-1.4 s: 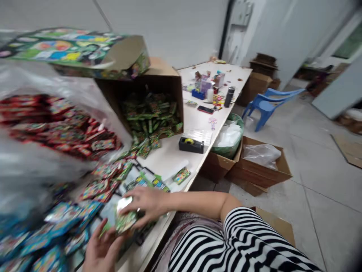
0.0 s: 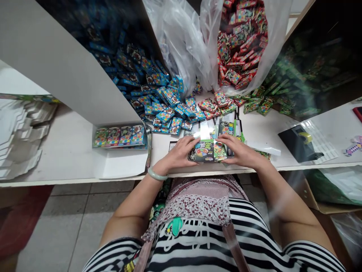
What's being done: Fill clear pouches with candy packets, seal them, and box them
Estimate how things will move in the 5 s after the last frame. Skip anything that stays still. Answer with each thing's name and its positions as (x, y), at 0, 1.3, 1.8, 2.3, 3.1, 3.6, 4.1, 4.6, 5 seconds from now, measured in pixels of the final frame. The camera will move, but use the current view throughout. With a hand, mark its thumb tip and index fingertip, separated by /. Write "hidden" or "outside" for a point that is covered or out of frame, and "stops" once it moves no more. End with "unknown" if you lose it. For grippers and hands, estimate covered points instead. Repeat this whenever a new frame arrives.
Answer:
clear pouch with green and black card: (205, 150) (192, 142) (193, 138) (201, 143) (197, 145) stops
red candy packet: hidden (221, 99) (219, 117) (211, 139) hidden hidden hidden hidden hidden
purple candy packet: hidden hidden hidden hidden hidden hidden hidden (195, 93) (214, 107)
left hand: (198, 164)/(200, 138) (192, 155)/(188, 132) (196, 153)/(188, 128) (200, 157)/(194, 133) (196, 158)/(192, 135) (195, 161)/(192, 137) (194, 159)/(191, 135) (195, 156)/(192, 135) (195, 155)/(192, 134)
right hand: (222, 160)/(213, 140) (221, 102)/(224, 101) (221, 120)/(224, 100) (212, 142)/(209, 128) (176, 63)/(175, 57) (182, 64)/(185, 48) unknown

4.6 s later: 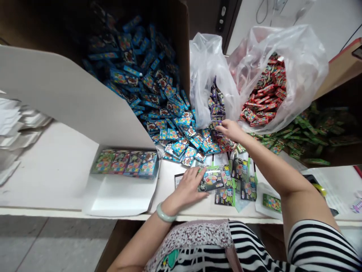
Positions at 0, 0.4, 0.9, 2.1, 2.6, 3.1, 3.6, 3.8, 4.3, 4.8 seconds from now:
clear pouch with green and black card: (211, 180) (211, 179) (208, 173) (209, 181) (217, 193) (217, 190) (211, 183) (208, 187) (200, 182) (203, 183)
purple candy packet: (216, 127) (240, 149) (249, 171) (239, 184) (240, 195) (232, 189) hidden hidden hidden hidden
blue candy packet: hidden hidden hidden hidden hidden hidden hidden (209, 148) (227, 161) (228, 176)
left hand: (207, 194)/(207, 169) (207, 192)/(207, 167) (207, 190)/(204, 164) (207, 198)/(205, 170) (214, 212)/(219, 180) (214, 209)/(216, 179) (211, 201)/(208, 172) (207, 205)/(204, 175) (202, 200)/(196, 171) (204, 201)/(200, 172)
right hand: (215, 129)/(218, 133) (245, 154)/(242, 151) (257, 180)/(255, 173) (238, 192)/(238, 176) (242, 206)/(233, 188) (233, 204)/(225, 182) (229, 170)/(224, 164) (209, 154)/(208, 145) (231, 161)/(229, 158) (241, 174)/(233, 172)

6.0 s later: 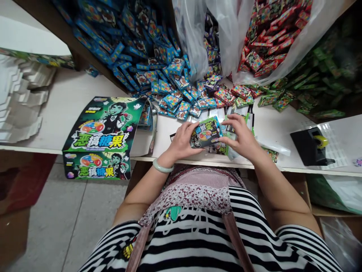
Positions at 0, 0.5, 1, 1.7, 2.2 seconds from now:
clear pouch with green and black card: (205, 134) (219, 149) (212, 153) (222, 154) (222, 154)
left hand: (205, 150)/(201, 123) (217, 142)/(215, 126) (210, 149)/(207, 125) (218, 133)/(216, 130) (223, 133)/(219, 135)
right hand: (215, 143)/(217, 123) (231, 135)/(230, 128) (226, 141)/(234, 131) (231, 134)/(231, 131) (228, 135)/(231, 136)

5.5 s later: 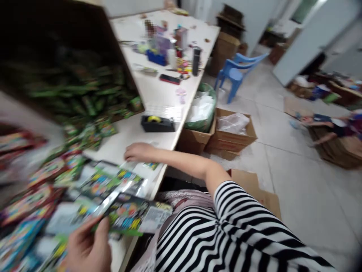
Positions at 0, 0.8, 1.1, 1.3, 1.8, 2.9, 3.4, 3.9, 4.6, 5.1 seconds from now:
clear pouch with green and black card: hidden (125, 225) (125, 229) (124, 231) (122, 235) (125, 232) (124, 233) (124, 230) outside outside
blank white backing sheet: (128, 169) (128, 169) (128, 169) (128, 169) (128, 169) (140, 152) (182, 87) hidden hidden hidden
right hand: (126, 159)/(132, 161) (129, 150)/(127, 150) (120, 149)/(122, 145) (98, 204)/(99, 195) (87, 229)/(95, 214) (152, 141)/(145, 142) (196, 98)/(191, 88) (180, 122)/(178, 118) (116, 234)/(105, 235) outside

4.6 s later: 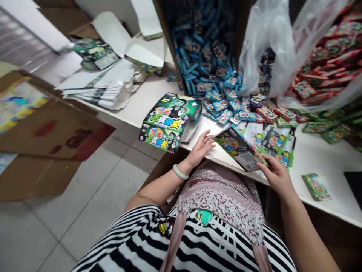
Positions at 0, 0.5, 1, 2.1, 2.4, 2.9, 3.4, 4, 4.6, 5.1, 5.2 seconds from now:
clear pouch with green and black card: (238, 148) (213, 135) (185, 129) (181, 105) (183, 105) (178, 102) stops
green display box with white-lined lid: (171, 121) (167, 118) hidden (180, 116) (180, 116) (180, 116) (180, 116) (180, 119) (178, 119) (177, 118) (179, 115)
left hand: (211, 142)/(210, 130) (151, 125)/(138, 111) unknown
right hand: (256, 162)/(255, 155) (231, 145)/(222, 139) (201, 126)/(193, 127) (195, 94)/(193, 83) (197, 91)/(196, 84) (198, 90)/(199, 83) (196, 88)/(197, 89) (193, 85)/(196, 94) (192, 82)/(193, 93) (196, 95)/(200, 84) (200, 102)/(202, 93)

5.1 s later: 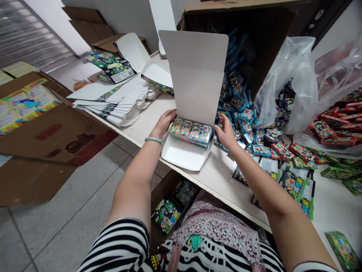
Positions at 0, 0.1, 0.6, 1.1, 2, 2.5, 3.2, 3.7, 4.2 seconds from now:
white sheet of printed stickers: hidden hidden outside outside outside outside (281, 226) (280, 228) (281, 235)
empty clear pouch with printed card: (303, 204) (303, 204) (298, 206) (280, 205) (285, 209) (285, 209) hidden hidden hidden
empty clear pouch with printed card: (241, 175) (241, 175) (241, 175) (243, 178) (262, 187) (267, 197) hidden hidden hidden
left hand: (178, 112)/(178, 111) (174, 112)/(174, 110) (242, 178)/(244, 168) (254, 204)/(263, 185) (256, 195)/(269, 191) (288, 206)/(285, 186) (274, 197)/(273, 181) (290, 205)/(289, 198) (299, 221)/(301, 224)
right hand: (214, 126)/(218, 114) (217, 135)/(219, 124) (304, 191)/(311, 184) (280, 199)/(285, 188) outside outside (315, 222)/(314, 216) (310, 227)/(310, 224) (314, 233)/(312, 229)

